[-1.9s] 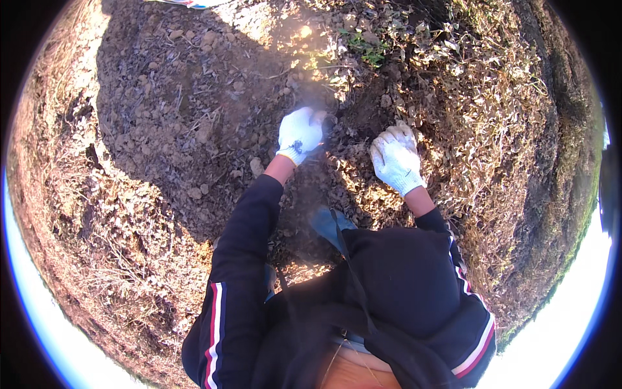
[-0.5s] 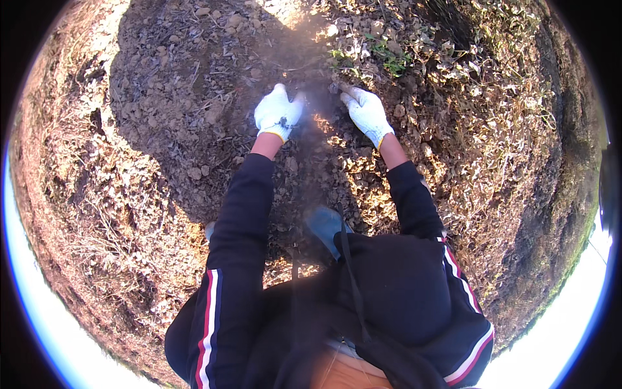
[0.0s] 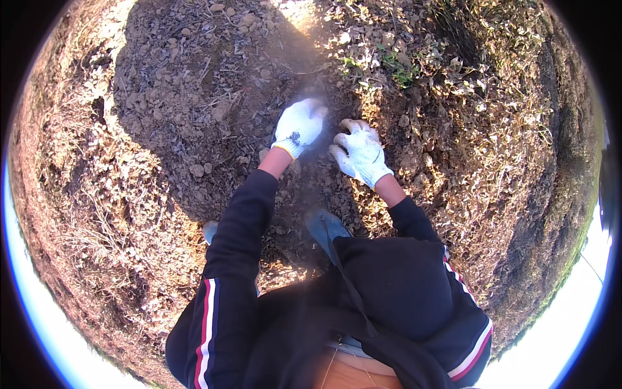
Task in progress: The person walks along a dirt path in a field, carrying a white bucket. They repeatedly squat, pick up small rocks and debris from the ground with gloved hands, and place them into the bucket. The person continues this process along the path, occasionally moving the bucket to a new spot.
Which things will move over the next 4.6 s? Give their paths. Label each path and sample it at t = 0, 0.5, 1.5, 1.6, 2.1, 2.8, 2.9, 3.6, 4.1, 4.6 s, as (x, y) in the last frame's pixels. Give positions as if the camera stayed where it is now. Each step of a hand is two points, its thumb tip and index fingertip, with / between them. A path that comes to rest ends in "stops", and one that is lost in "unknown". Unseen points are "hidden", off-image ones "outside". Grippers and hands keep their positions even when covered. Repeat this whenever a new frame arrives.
left hand: (323, 107)/(319, 102) (336, 135)/(335, 121) (199, 7)/(192, 0) (188, 95)/(185, 74) (209, 162)/(204, 133) (183, 81)/(173, 57) (184, 81)/(172, 57) (174, 104)/(165, 79) (174, 66)/(174, 47) (290, 14)/outside
right hand: (337, 144)/(341, 139) (388, 118)/(392, 112) (371, 135)/(375, 125) (365, 129)/(369, 118) (303, 110)/(296, 87) (258, 41)/(279, 33) (269, 30)/(287, 22) unknown

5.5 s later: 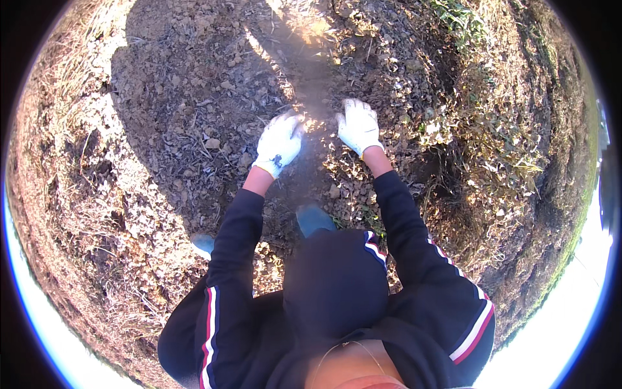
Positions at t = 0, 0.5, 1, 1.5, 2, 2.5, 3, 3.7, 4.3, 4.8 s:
left hand: (299, 129)/(298, 119) (308, 129)/(308, 121) (334, 137)/(339, 117) (334, 146)/(339, 129) (138, 99)/(139, 88) (119, 130)/(118, 118) (174, 9)/outside (178, 8)/outside (177, 7)/outside (196, 7)/outside
right hand: (340, 116)/(345, 103) (410, 121)/(416, 108) (445, 122)/(449, 112) (387, 94)/(398, 82) (386, 100)/(404, 85) (389, 100)/(404, 86) outside outside outside outside

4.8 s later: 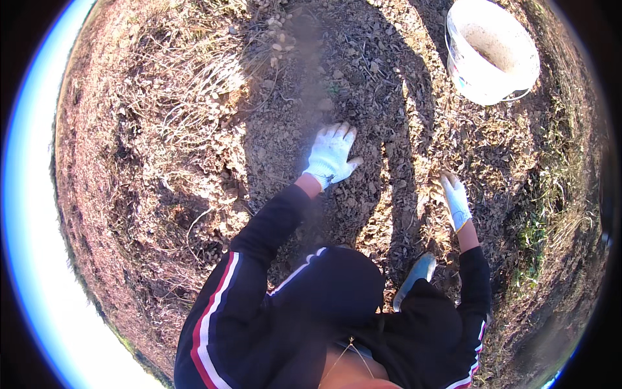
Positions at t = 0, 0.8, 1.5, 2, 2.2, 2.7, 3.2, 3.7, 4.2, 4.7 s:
left hand: (359, 161)/(353, 130) (362, 158)/(360, 131) (341, 183)/(352, 169) (343, 180)/(346, 169) (342, 179)/(345, 166) stops
right hand: (440, 176)/(438, 172) (416, 192)/(413, 187) (441, 189)/(447, 187) (464, 157)/(469, 159) (455, 182)/(463, 171) (486, 158)/(489, 155) (478, 199)/(482, 193) (474, 174)/(478, 173) (484, 210)/(491, 203) (482, 174)/(484, 164)

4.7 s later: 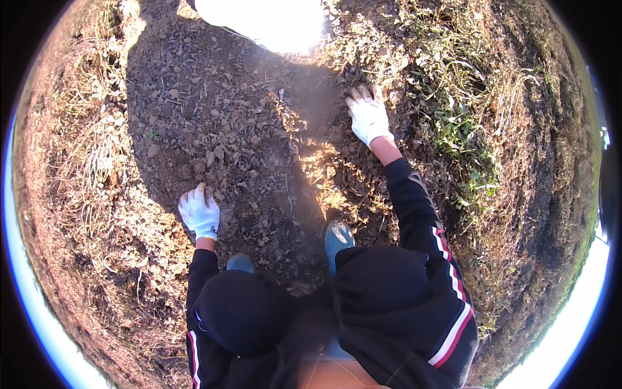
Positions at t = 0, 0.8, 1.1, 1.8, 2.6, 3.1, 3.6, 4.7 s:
white plastic bucket with blue label: (264, 19) (264, 19) (264, 19) outside outside stops
left hand: (209, 194)/(202, 184) (265, 131)/(257, 117) (288, 81)/(282, 80) (215, 52)/(214, 46) (140, 41)/(135, 43) (175, 45)/(168, 52) (169, 45)/(164, 50) outside
right hand: (351, 108)/(350, 98) (346, 102)/(354, 100) (366, 87)/(369, 71) outside outside outside (362, 18)/(375, 18) (326, 17)/(326, 13)

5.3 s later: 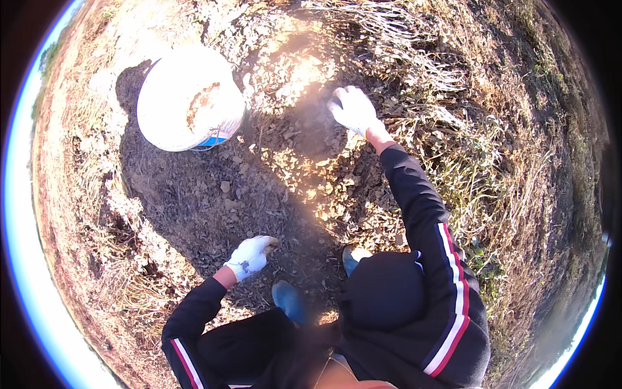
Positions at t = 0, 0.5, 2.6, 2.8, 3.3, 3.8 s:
white plastic bucket with blue label: (191, 99) (191, 99) (168, 30) (169, 22) (166, 41) (166, 41)
left hand: (270, 246)/(276, 242) (195, 148)/(196, 138) (229, 251)/(201, 237) (221, 257)/(198, 247) (176, 207)/(166, 205) (137, 202)/(133, 210)
right hand: (330, 105)/(337, 96) (321, 180)/(321, 166) (177, 20)/(184, 19) (189, 22)/(196, 27) (262, 76)/(252, 62) (265, 76)/(253, 64)

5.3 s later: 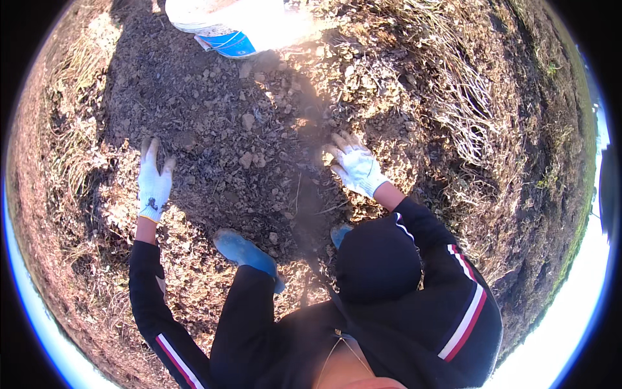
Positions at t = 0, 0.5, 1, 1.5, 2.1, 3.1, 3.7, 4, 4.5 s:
left hand: (167, 161)/(153, 139) (303, 164)/(309, 149) (380, 182)/(377, 165) (338, 182)/(346, 175) (336, 192)/(344, 170) (344, 189)/(344, 159) (350, 186)/(353, 157) (341, 188)/(352, 160) (145, 182)/(140, 167)
right hand: (335, 166)/(331, 147) (376, 140)/(374, 133) (391, 196)/(391, 183) (396, 210)/(398, 195) (404, 188)/(406, 175) (360, 138)/(359, 124) (352, 108)/(350, 96) (361, 118)/(357, 102) (355, 103)/(353, 92)

